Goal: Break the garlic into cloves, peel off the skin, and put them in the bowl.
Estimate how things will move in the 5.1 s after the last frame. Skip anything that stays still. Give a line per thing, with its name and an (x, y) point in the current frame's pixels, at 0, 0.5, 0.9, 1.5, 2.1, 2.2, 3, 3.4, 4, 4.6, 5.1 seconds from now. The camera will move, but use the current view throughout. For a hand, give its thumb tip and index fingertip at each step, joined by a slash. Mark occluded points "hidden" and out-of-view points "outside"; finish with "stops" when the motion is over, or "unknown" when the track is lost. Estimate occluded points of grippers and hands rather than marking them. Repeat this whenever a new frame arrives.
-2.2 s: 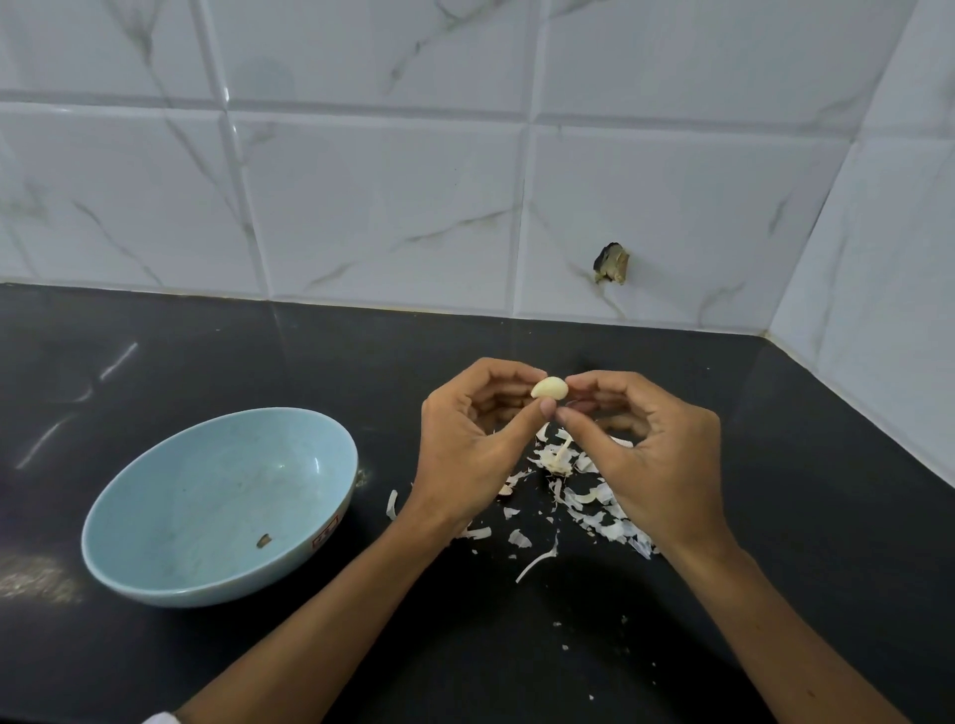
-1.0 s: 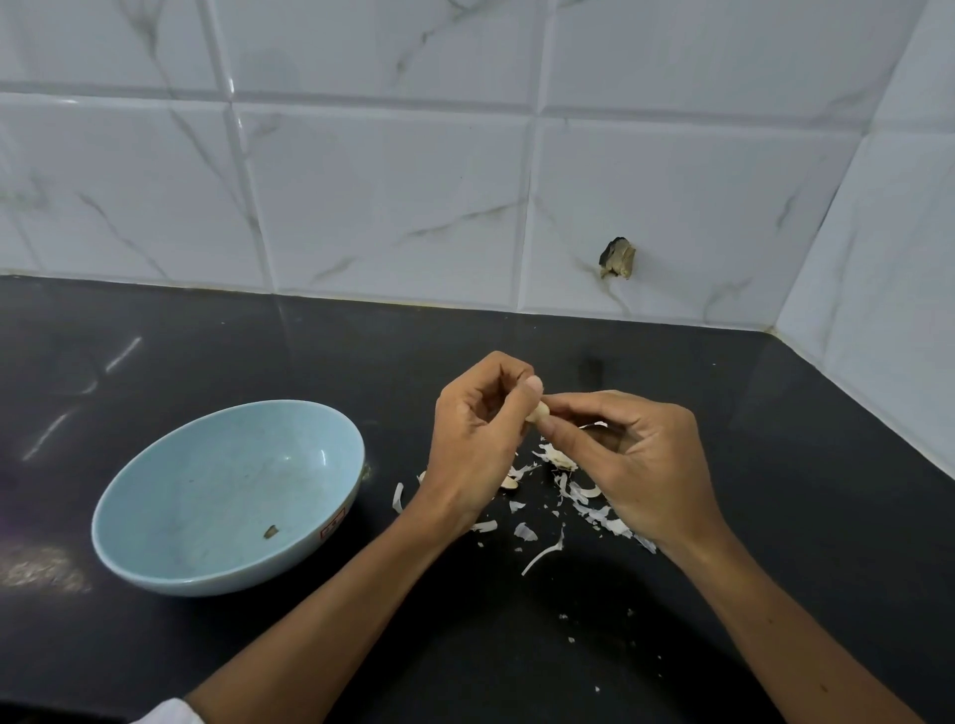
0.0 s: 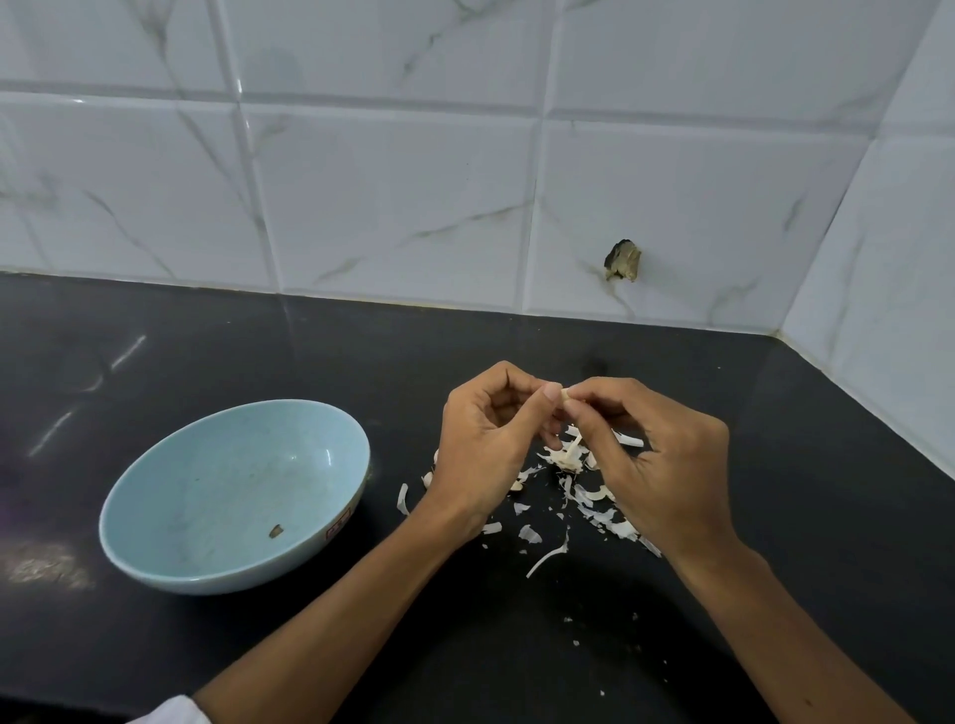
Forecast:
plump peeled garlic clove: (564, 393) (570, 390) (576, 388) (575, 388) (574, 394) (572, 395) (316, 451) (312, 488) (298, 490) stops
left hand: (552, 387)/(551, 403) (560, 401)/(560, 411) (563, 391)/(566, 377) (574, 402)/(560, 371) (568, 399)/(546, 367) (561, 398)/(538, 370) (275, 404)/(273, 415) (263, 430)/(272, 439) (344, 405)/(360, 405) (447, 402)/(474, 405) (476, 377)/(516, 359)
right hand: (574, 403)/(575, 387) (574, 415)/(575, 414) (579, 400)/(598, 381) (582, 398)/(590, 366) (576, 408)/(586, 373) (572, 409)/(578, 380) (307, 451)/(312, 435) (310, 464)/(296, 462) (456, 457)/(448, 453) (448, 494)/(435, 495) (538, 401)/(517, 411)

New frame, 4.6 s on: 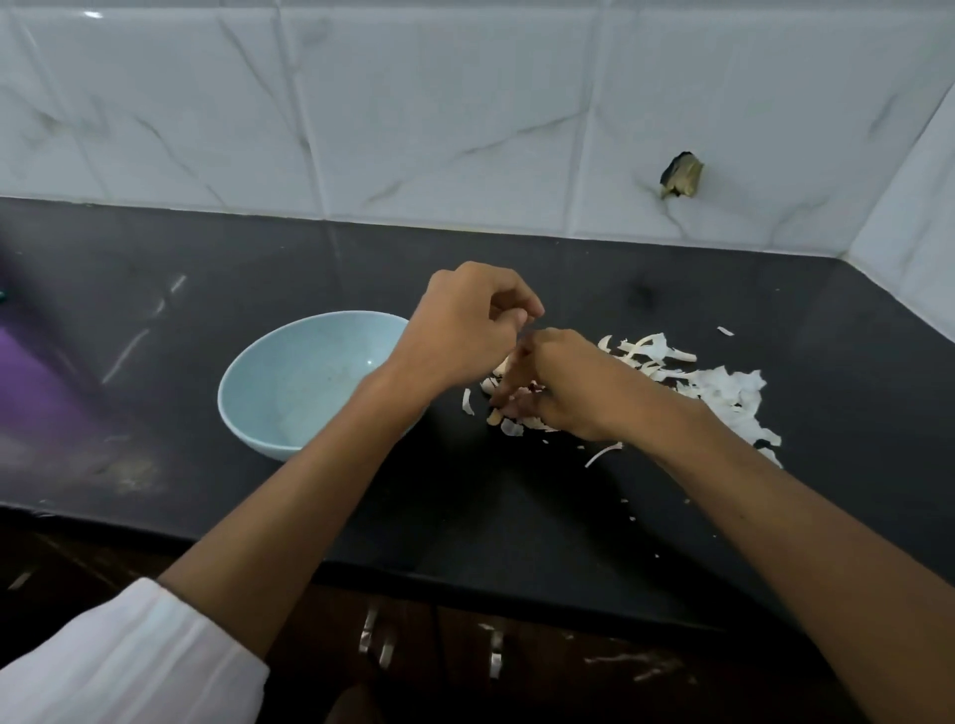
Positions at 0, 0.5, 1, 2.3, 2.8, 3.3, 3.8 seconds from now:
slender garlic clove: hidden (591, 331) (637, 307) hidden hidden hidden (628, 297)
left hand: (511, 310)/(538, 312) (540, 286)/(581, 266) (613, 295)/(624, 290) (582, 276)/(590, 296) (593, 282)/(598, 293) (602, 289)/(606, 298) (611, 286)/(636, 278)
right hand: (510, 398)/(497, 399) (600, 310)/(577, 321) (652, 286)/(629, 295) (661, 419)/(661, 424) (657, 402)/(650, 405) (662, 434)/(653, 439) (636, 289)/(620, 291)

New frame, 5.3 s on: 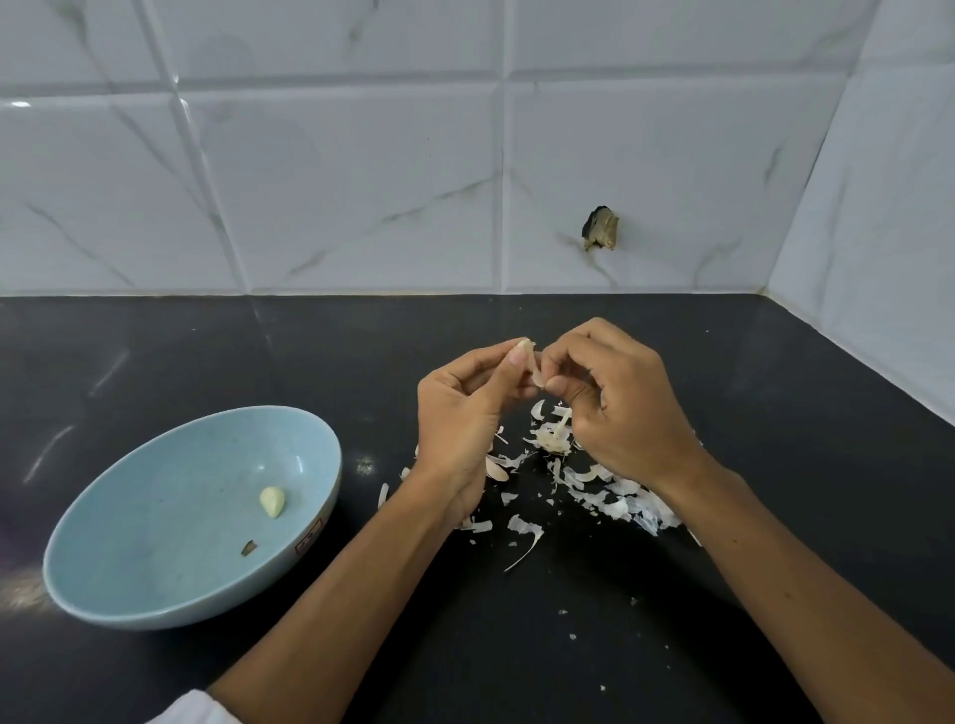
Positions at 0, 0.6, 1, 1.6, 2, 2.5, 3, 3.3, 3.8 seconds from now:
slender garlic clove: (530, 360) (532, 369) (544, 376) (562, 377) (543, 372) (516, 347) (532, 358) (542, 364) (553, 377)
left hand: (520, 355)/(526, 348) (519, 367)/(534, 356) (535, 370)/(550, 367) (554, 371)/(568, 372) (532, 366)/(543, 358) (505, 345)/(517, 333) (530, 365)/(535, 346) (536, 371)/(542, 361) (543, 382)/(550, 378)
right hand: (560, 381)/(548, 384) (586, 394)/(561, 399) (553, 369)/(550, 351) (579, 351)/(572, 362) (571, 373)/(559, 379) (559, 393)/(555, 396) (551, 434)/(551, 430) (558, 375)/(551, 344) (563, 365)/(562, 367)

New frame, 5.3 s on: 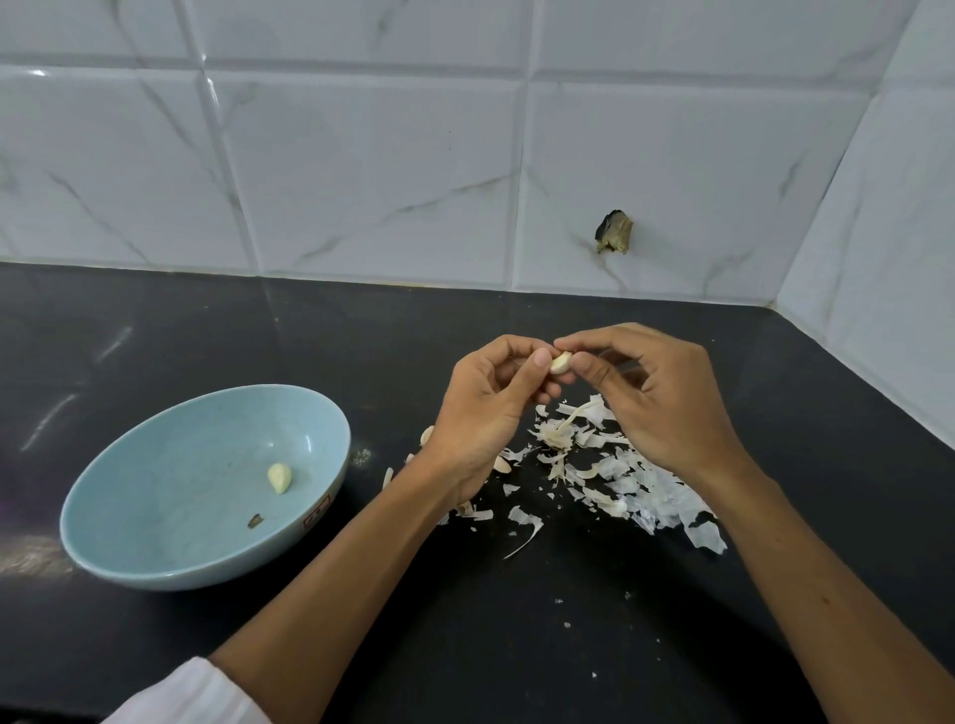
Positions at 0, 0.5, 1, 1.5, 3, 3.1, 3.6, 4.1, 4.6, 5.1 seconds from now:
slender garlic clove: (561, 363) (561, 370) (570, 365) (550, 350) (564, 366) (568, 368) (575, 377) (560, 360) (570, 373) (552, 351)
left hand: (543, 357)/(555, 358) (544, 362)/(557, 363) (565, 373)/(573, 360) (553, 362)/(550, 343) (552, 369)/(558, 358) (554, 370)/(560, 359) (560, 376)/(564, 366) (546, 366)/(554, 354) (556, 372)/(561, 360) (539, 358)/(545, 345)
right hand: (569, 354)/(559, 340) (561, 362)/(570, 365) (583, 359)/(582, 373) (572, 367)/(565, 376) (572, 352)/(572, 350) (572, 352)/(575, 356) (591, 362)/(586, 377) (566, 355)/(568, 345) (582, 362)/(579, 373) (579, 365)/(569, 374)

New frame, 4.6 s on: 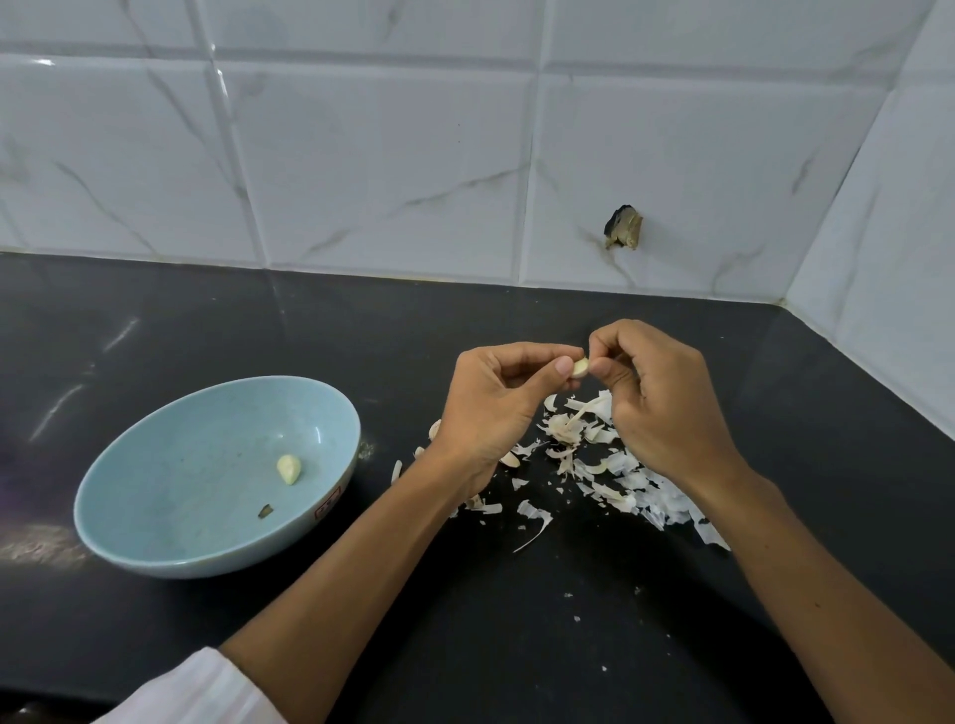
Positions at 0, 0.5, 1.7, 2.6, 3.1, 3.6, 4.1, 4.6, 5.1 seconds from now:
slender garlic clove: (580, 367) (563, 345) (538, 352) (563, 364) (576, 360) (580, 352) (570, 335) (555, 326) (556, 334)
left hand: (567, 367)/(572, 355) (550, 352)/(556, 339) (524, 338)/(510, 339) (559, 349)/(556, 364) (567, 352)/(574, 353) (564, 344)/(580, 348) (555, 335)/(560, 331) (549, 336)/(540, 319) (554, 346)/(540, 324)
right hand: (592, 357)/(590, 367) (590, 360)/(581, 368) (587, 377)/(582, 387) (562, 366)/(567, 358) (587, 354)/(598, 368) (598, 345)/(601, 359) (589, 330)/(596, 337) (573, 372)/(578, 382) (573, 350)/(571, 327)

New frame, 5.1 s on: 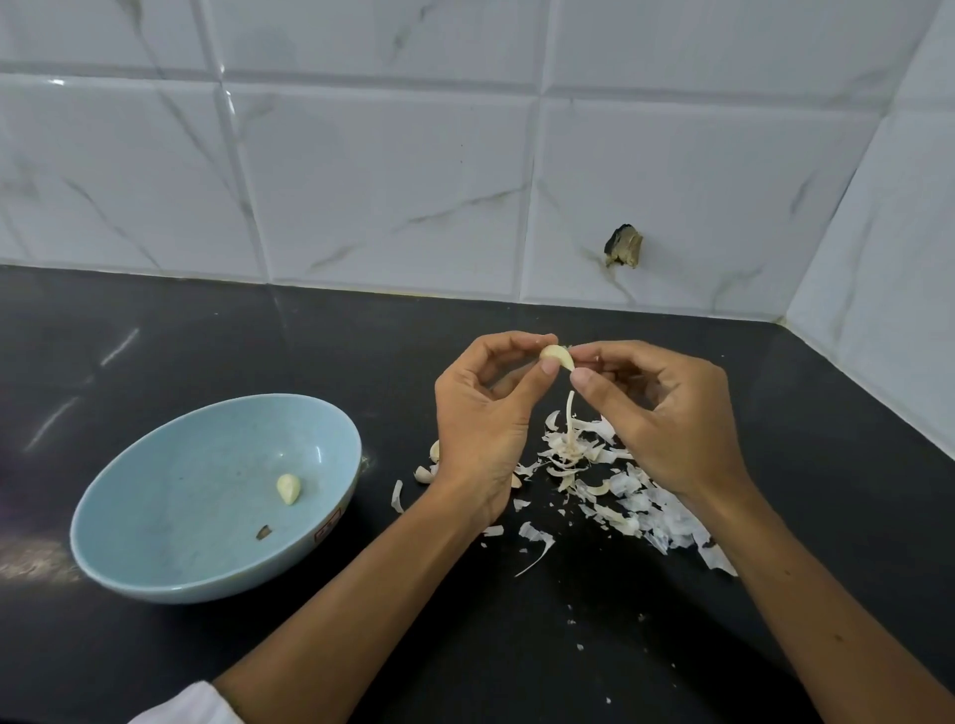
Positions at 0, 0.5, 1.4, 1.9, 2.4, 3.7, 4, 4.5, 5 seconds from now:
slender garlic clove: (558, 355) (572, 367) (593, 371) (589, 353) (594, 353) (595, 361) (597, 358) (606, 360) (583, 339)
left hand: (556, 367)/(542, 345) (573, 379)/(556, 365) (589, 380)/(581, 355) (583, 362)/(564, 319) (586, 360)/(566, 317) (576, 358)/(595, 347) (578, 355)/(597, 345) (591, 370)/(599, 349) (577, 350)/(589, 339)
right hand: (575, 371)/(573, 348) (590, 362)/(590, 352) (620, 373)/(611, 384) (584, 372)/(600, 350) (585, 367)/(606, 353) (600, 356)/(610, 350) (605, 349)/(604, 354) (622, 345)/(606, 365) (600, 375)/(588, 386)

